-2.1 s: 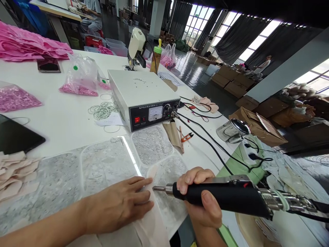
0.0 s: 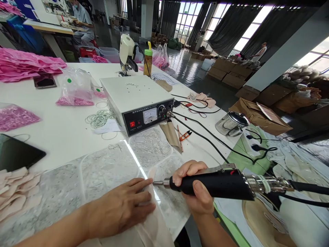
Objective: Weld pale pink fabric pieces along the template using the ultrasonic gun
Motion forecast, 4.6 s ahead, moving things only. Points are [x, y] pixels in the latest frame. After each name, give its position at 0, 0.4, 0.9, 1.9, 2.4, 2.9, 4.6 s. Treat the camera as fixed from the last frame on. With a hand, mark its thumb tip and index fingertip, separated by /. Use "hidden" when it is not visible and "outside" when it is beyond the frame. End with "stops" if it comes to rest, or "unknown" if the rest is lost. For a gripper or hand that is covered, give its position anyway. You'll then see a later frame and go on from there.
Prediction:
black ultrasonic welding gun: [218, 185] [238, 185] [238, 233] stops
single pale pink fabric piece: [145, 226] [136, 243] [145, 227] outside outside outside hidden
left hand: [146, 215]/[155, 210] [133, 208]/[147, 202] [130, 225]/[127, 224] unknown
right hand: [195, 181]/[188, 176] [219, 171]/[213, 165] unknown

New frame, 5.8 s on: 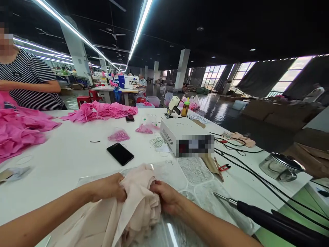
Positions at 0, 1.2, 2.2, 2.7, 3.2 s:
bundle of pale pink fabric pieces: [121, 213] [128, 198] [126, 208] [126, 206] [134, 194]
right hand: [146, 193]/[143, 188] [147, 190]/[152, 196] [140, 195]/[141, 181] unknown

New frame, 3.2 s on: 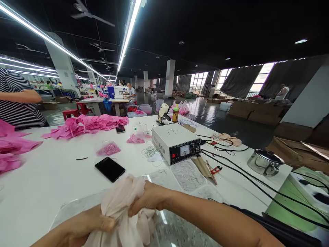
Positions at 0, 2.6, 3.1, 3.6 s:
bundle of pale pink fabric pieces: [123, 216] outside outside outside
thin rubber band: hidden [115, 225] [114, 245] outside
right hand: [128, 217]/[129, 201] outside/[114, 244] outside outside

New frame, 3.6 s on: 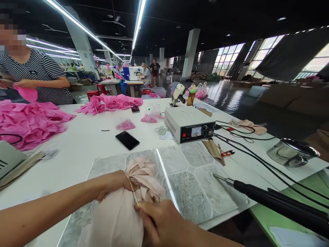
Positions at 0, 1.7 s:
bundle of pale pink fabric pieces: [126, 208] [108, 166]
thin rubber band: [134, 193] [107, 155]
right hand: [143, 214]/[136, 215] [199, 202]/[195, 201]

